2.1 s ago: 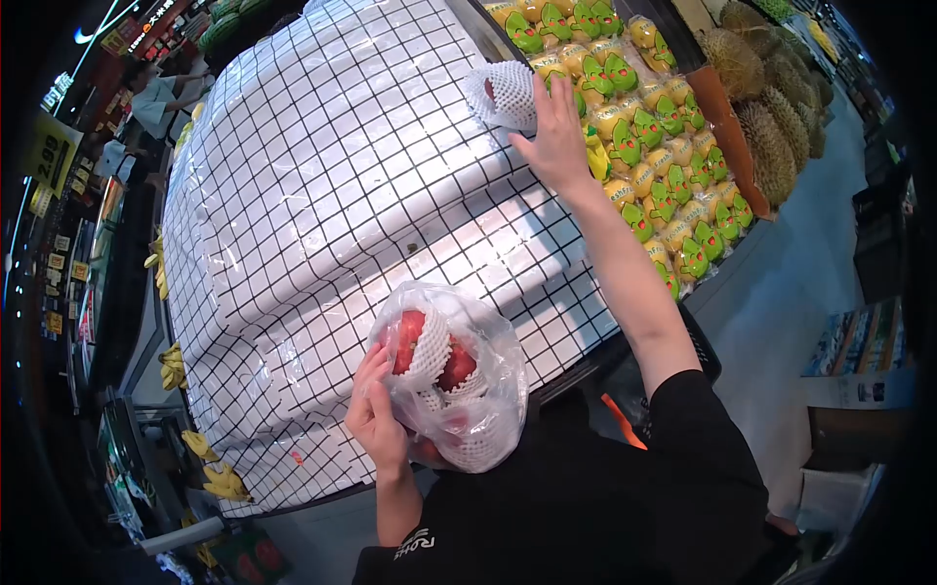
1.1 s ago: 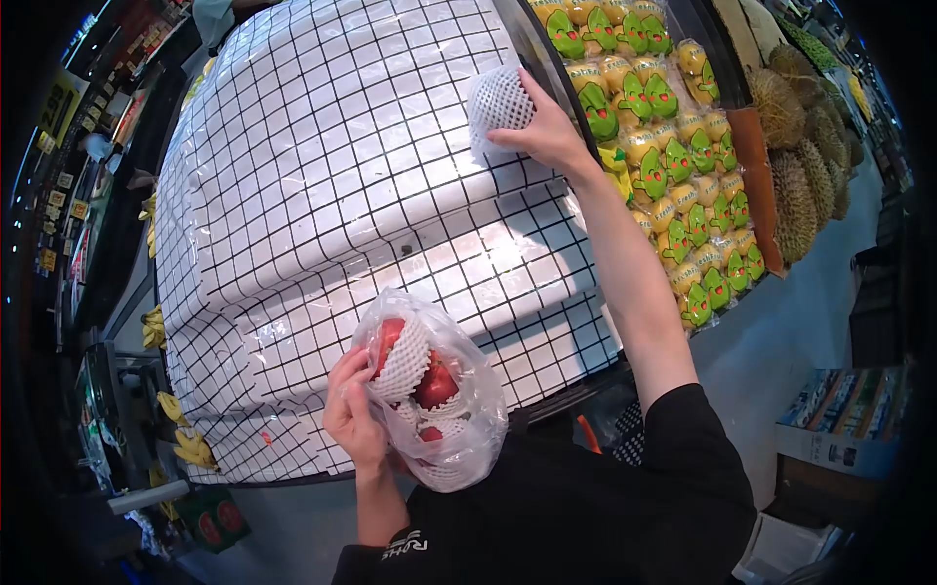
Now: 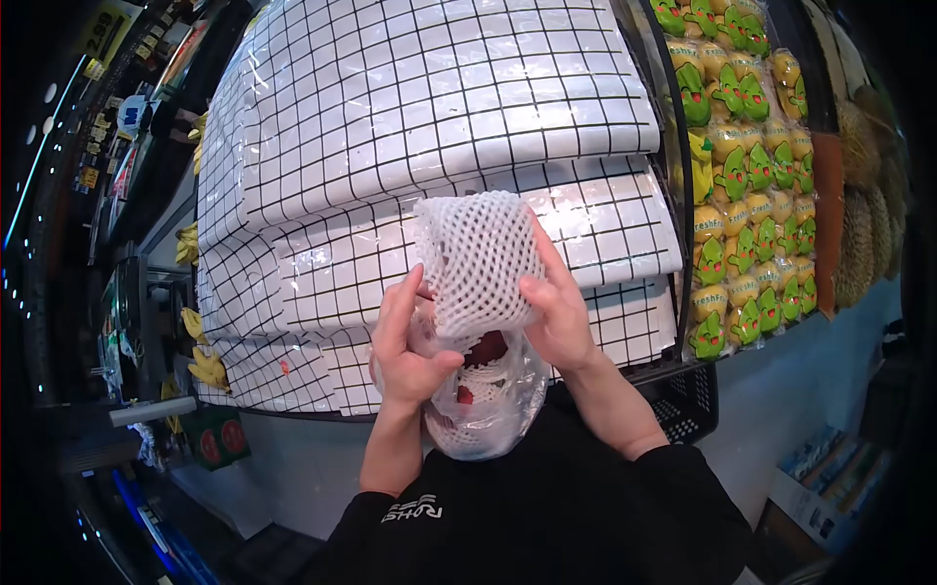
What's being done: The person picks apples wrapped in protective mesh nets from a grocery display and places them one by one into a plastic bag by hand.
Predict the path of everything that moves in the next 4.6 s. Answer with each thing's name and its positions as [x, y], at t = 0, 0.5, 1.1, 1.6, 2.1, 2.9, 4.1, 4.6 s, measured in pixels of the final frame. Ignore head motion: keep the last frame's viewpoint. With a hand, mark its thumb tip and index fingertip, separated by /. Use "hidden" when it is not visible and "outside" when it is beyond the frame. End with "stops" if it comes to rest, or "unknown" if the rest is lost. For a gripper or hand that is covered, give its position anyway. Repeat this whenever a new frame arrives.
red apple in white foam net: [477, 263] [434, 306] [432, 287] [429, 289] [477, 285] [500, 378] [417, 439] [409, 434]
clear plastic bag of netted apples: [480, 388] [475, 404] [480, 396] [473, 399] [472, 395] [442, 390] [392, 407] [402, 399]
left hand: [467, 350]/[416, 270] [382, 333]/[418, 267] [365, 301]/[409, 255] [353, 318]/[410, 257] [398, 315]/[415, 264] [410, 363]/[421, 355] [444, 516]/[396, 512] [449, 524]/[406, 518]
right hand: [524, 276]/[514, 213] [470, 386]/[474, 249] [471, 356]/[452, 225] [446, 367]/[462, 206] [509, 336]/[503, 200] [528, 379]/[504, 295] [443, 462]/[395, 406] [433, 428]/[426, 376]

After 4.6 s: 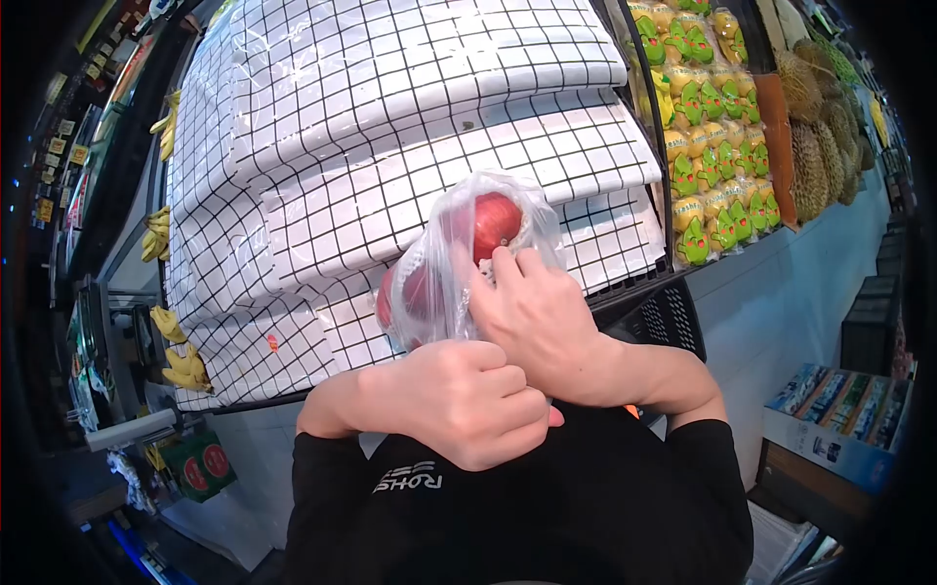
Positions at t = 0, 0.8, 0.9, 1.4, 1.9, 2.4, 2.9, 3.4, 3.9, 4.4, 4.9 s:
red apple in white foam net: [479, 301] [459, 303] [460, 306] [387, 307] [395, 263] [433, 288] [451, 271] [435, 296] [355, 321] [380, 324] [395, 323]
clear plastic bag of netted apples: [461, 266] [466, 274] [467, 277] [415, 270] [400, 229] [433, 270] [459, 247] [444, 266] [343, 288] [359, 301] [372, 302]
left hand: [540, 410]/[491, 414] [452, 381]/[420, 371] [452, 384]/[422, 371] [372, 398]/[318, 390] [356, 179]/[324, 172] [401, 167]/[385, 158] [417, 307]/[390, 235] [378, 320]/[395, 298] [284, 372]/[307, 332] [346, 354]/[339, 336] [359, 363]/[338, 335]
right hand: [487, 314]/[481, 244] [544, 314]/[536, 282] [544, 313]/[551, 299] [528, 311]/[542, 293] [484, 190]/[499, 186] [501, 198]/[501, 164] [548, 175]/[516, 172] [550, 185]/[505, 192] [443, 167]/[405, 185] [462, 192]/[420, 203] [446, 200]/[421, 190]

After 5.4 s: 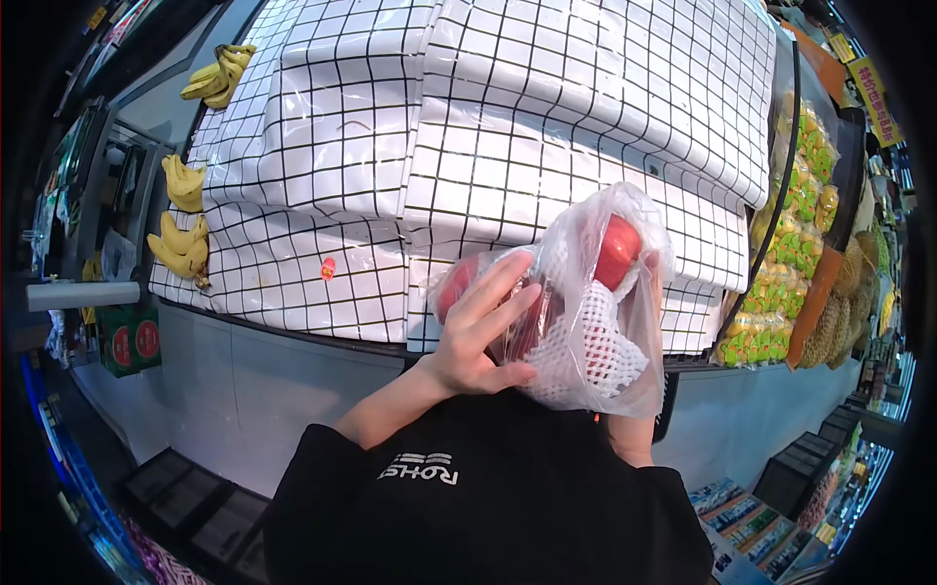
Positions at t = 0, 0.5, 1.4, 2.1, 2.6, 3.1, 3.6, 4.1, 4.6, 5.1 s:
red apple in white foam net: [593, 339] [585, 333] [567, 320] [578, 324] [576, 325] [576, 327] [573, 327] [575, 329] [561, 320] [556, 318]
left hand: [539, 374]/[533, 282] [502, 290]/[495, 251] [483, 277]/[491, 259] [451, 265]/[465, 254] [449, 263]/[465, 255] [448, 262]/[464, 256] [448, 262]/[464, 257] [459, 266]/[468, 253] stops
right hand: [658, 250]/[611, 224] [649, 248]/[625, 234] [647, 248]/[620, 246] [653, 250]/[627, 254] [654, 248]/[629, 239] [651, 248]/[628, 240] [655, 250]/[628, 242] [675, 256]/[642, 235] stops

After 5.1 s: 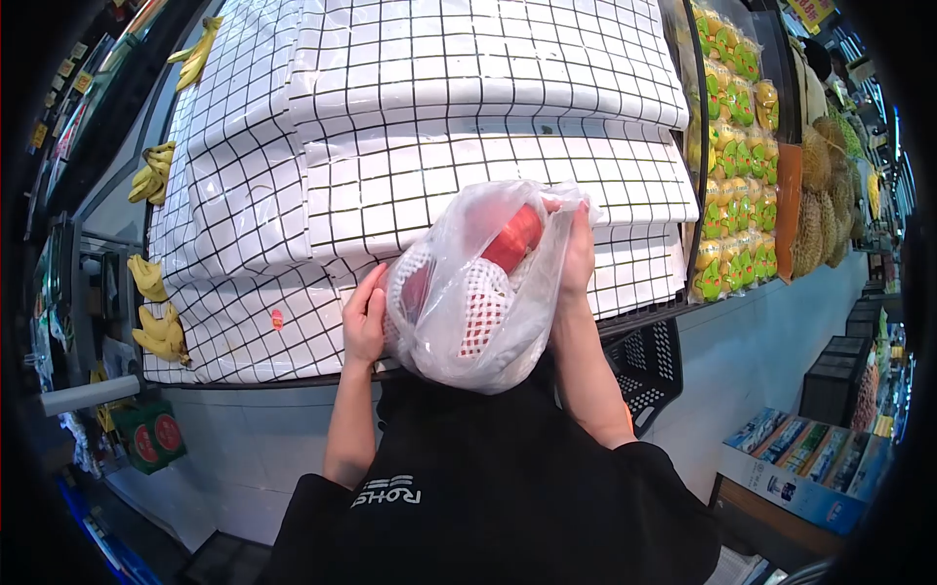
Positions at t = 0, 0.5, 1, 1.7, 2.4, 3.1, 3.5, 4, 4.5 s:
red apple in white foam net: [476, 307] [490, 307] [498, 296] [505, 313] [306, 354] [243, 338] [245, 331] [251, 332] [251, 318]
clear plastic bag of netted apples: [480, 288] [477, 290] [477, 284] [475, 292] [304, 314] [244, 304] [246, 302] [253, 301] [257, 304]
left hand: [375, 286]/[382, 270] [375, 282]/[386, 265] [371, 294]/[371, 270] [490, 339]/[480, 303] [242, 400]/[241, 361] [216, 373]/[210, 352] [196, 386]/[202, 339] [253, 385]/[217, 358] [248, 361]/[215, 336]
right hand: [583, 205]/[536, 199] [577, 204]/[536, 200] [563, 206]/[533, 212] [564, 211]/[528, 216] [395, 158]/[346, 170] [265, 218]/[253, 218] [277, 211]/[259, 223] [294, 213]/[282, 199] [279, 214]/[267, 208]

